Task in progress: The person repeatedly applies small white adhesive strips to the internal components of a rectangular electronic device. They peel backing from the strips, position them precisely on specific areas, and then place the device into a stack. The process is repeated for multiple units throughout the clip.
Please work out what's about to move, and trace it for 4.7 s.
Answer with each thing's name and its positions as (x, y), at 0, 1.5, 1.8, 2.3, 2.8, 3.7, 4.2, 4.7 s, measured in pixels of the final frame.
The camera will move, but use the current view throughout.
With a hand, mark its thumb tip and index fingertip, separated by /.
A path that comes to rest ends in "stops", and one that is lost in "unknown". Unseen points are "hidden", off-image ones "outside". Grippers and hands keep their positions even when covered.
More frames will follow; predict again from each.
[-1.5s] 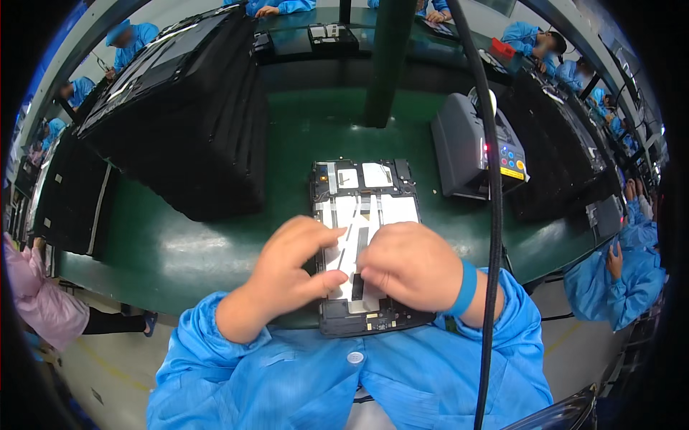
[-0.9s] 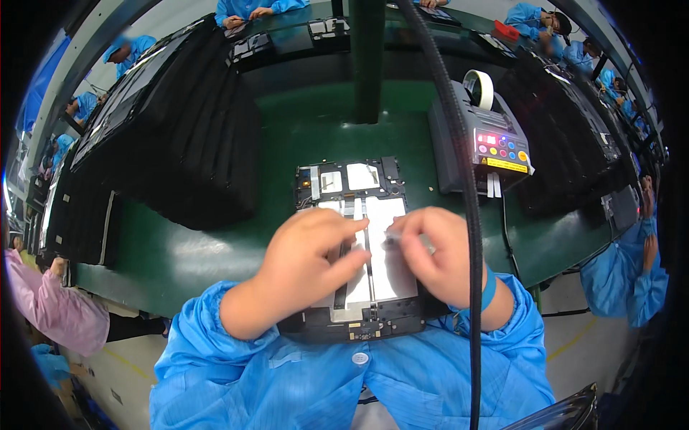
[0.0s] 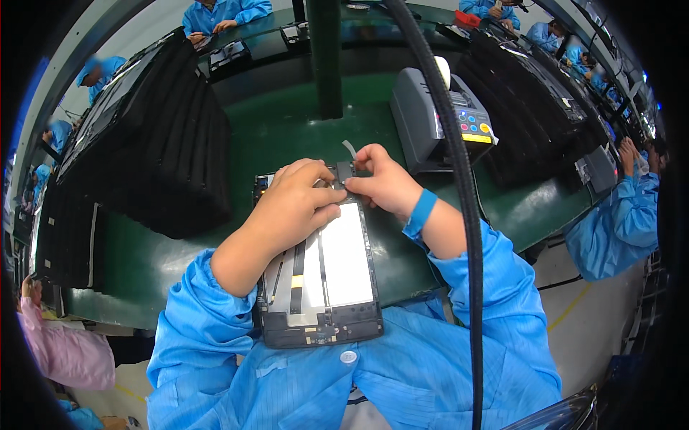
open tablet assembly with silver back: (318, 261) (318, 261) (318, 261) (115, 101) (111, 85) (138, 59) (131, 72) (58, 170)
tall stack of black tablet assemblies: (151, 145) (151, 145) (151, 145) (151, 145) (151, 145) (169, 143) (162, 140) (97, 216)
small white adhesive strip: (350, 149) (343, 188) (346, 189) hidden hidden hidden hidden hidden
left hand: (333, 214)/(340, 195) (329, 189)/(320, 166) (285, 310)/(244, 250) unknown
right hand: (346, 183)/(358, 160) (348, 177)/(361, 187) (370, 290)/(389, 237) (197, 111)/(211, 38) (128, 48)/(136, 69) (244, 184)/(231, 166) (231, 208)/(220, 186) (159, 253)/(150, 226)

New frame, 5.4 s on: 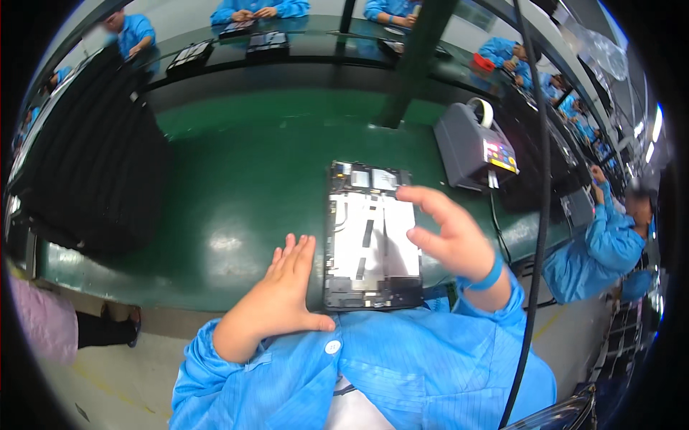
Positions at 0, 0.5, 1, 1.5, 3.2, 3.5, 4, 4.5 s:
small white adhesive strip: hidden hidden (466, 195) hidden hidden (381, 155) (378, 159) (379, 141)
left hand: (330, 325)/(309, 240) (356, 308)/(344, 238) (396, 258)/(407, 227) (412, 242)/(407, 239) (352, 202)/(364, 188) (350, 202)/(364, 186) stops
right hand: (407, 237)/(401, 194) (455, 229)/(456, 212) (465, 198)/(458, 210) (422, 242)/(423, 229) (372, 172)/(375, 160) (377, 168)/(378, 169) (376, 171)/(379, 176) (378, 168)/(383, 161)

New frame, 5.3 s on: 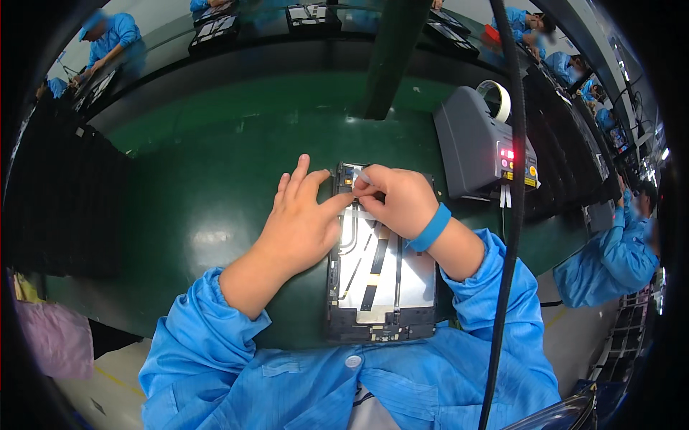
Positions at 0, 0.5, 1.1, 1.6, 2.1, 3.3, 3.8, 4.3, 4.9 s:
open tablet assembly with silver back: (382, 253) (382, 253) (382, 253) (382, 253) (382, 253) (382, 253) (382, 253) (382, 253) (231, 236)
small white adhesive strip: (356, 185) (354, 182) hidden hidden hidden hidden hidden hidden (191, 184)
small white adhesive strip: (364, 176) (413, 173) (403, 204) (379, 165) (390, 163) (368, 213) (363, 210) (363, 208) (251, 172)
left hand: (326, 219)/(347, 196) (326, 218)/(347, 203) (358, 228)/(367, 204) (352, 240)/(361, 215) (350, 232)/(356, 207) (347, 218)/(356, 202) (352, 215)/(353, 205) (340, 221)/(338, 179) (218, 321)/(191, 248)
right hand: (364, 198)/(361, 188) (409, 199)/(408, 182) (387, 235)/(389, 205) (367, 214)/(362, 175) (376, 197)/(375, 175) (378, 204)/(380, 206) (367, 204)/(374, 206) (381, 201)/(392, 194) (260, 277)/(274, 222)

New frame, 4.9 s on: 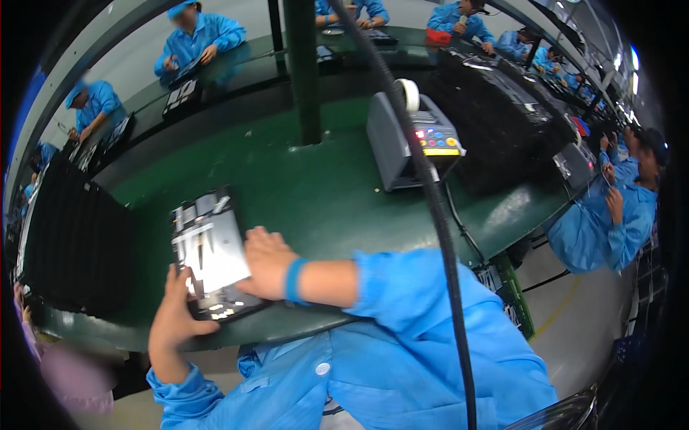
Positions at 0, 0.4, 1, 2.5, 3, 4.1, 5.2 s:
open tablet assembly with silver back: (213, 256) (187, 242) stops
shorter stack of black tablet assemblies: (501, 107) (501, 107) (501, 107) (498, 109) (509, 81) (325, 236) (327, 239)
small white adhesive strip: (179, 218) hidden hidden hidden hidden (158, 212) (158, 212)
small white adhesive strip: (222, 203) hidden hidden hidden hidden (194, 197) (194, 197)
left hand: (211, 331)/(184, 270) (178, 313)/(153, 257) (479, 232)/(472, 191) (476, 133)/(451, 128) (491, 123)/(457, 108) (275, 315)/(277, 288) (238, 173)/(250, 153)
right hand: (239, 286)/(247, 242) (219, 278)/(226, 233) (518, 167)/(514, 167) (544, 140)/(524, 125) (568, 130)/(541, 108) (405, 294)/(379, 265) (445, 169)/(435, 188)

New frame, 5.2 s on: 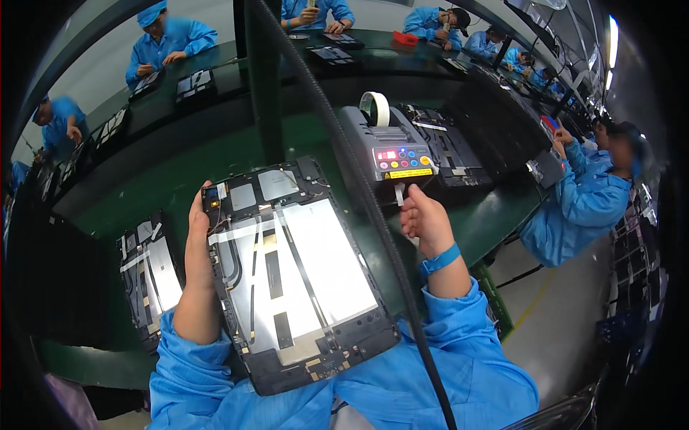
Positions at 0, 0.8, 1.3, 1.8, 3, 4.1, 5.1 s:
open tablet assembly with silver back: (151, 279) (151, 279) (152, 284) (139, 240) stops
small white adhesive strip: (124, 246) (124, 246) (120, 251) (116, 213) stops
small white adhesive strip: (156, 231) (156, 231) (154, 231) (145, 197) stops
small white adhesive strip: hidden hidden hidden hidden (248, 232) (212, 197) (222, 196)
small white adhesive strip: hidden hidden hidden hidden (261, 196) (210, 174) (238, 202)
left hand: (198, 210)/(209, 182) (197, 211)/(212, 186) (200, 342)/(176, 297) (154, 294)/(146, 257) (208, 254)/(207, 241) (224, 254)/(221, 239) (224, 251)/(230, 225)
right hand: (414, 186)/(403, 205) (414, 189)/(393, 203) (415, 231)/(405, 237) (376, 248)/(362, 236) (266, 240)/(263, 220) (231, 207)/(223, 188) (238, 214)/(246, 197)

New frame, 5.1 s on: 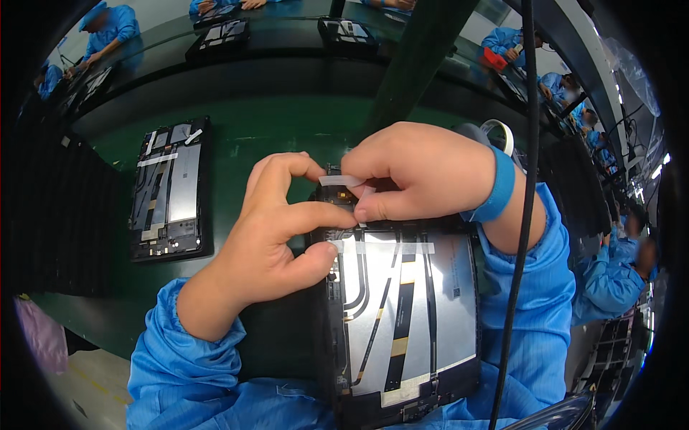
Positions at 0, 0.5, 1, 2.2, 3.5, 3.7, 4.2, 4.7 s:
small white adhesive strip: (340, 181) (340, 177) (345, 176) (361, 124) (489, 140) (452, 129) (451, 165) (448, 206)
left hand: (322, 253)/(341, 222) (324, 254)/(338, 220) (323, 251)/(343, 217) (324, 247)/(345, 223) (437, 254)/(459, 219) (442, 248)/(463, 211) (414, 245)/(435, 213) (421, 226)/(426, 202)
right hand: (362, 214)/(373, 194) (357, 214)/(373, 193) (362, 211)/(376, 193) (350, 184)/(374, 163) (479, 187)/(483, 155) (448, 189)/(450, 140) (443, 201)/(435, 151) (456, 205)/(456, 197)

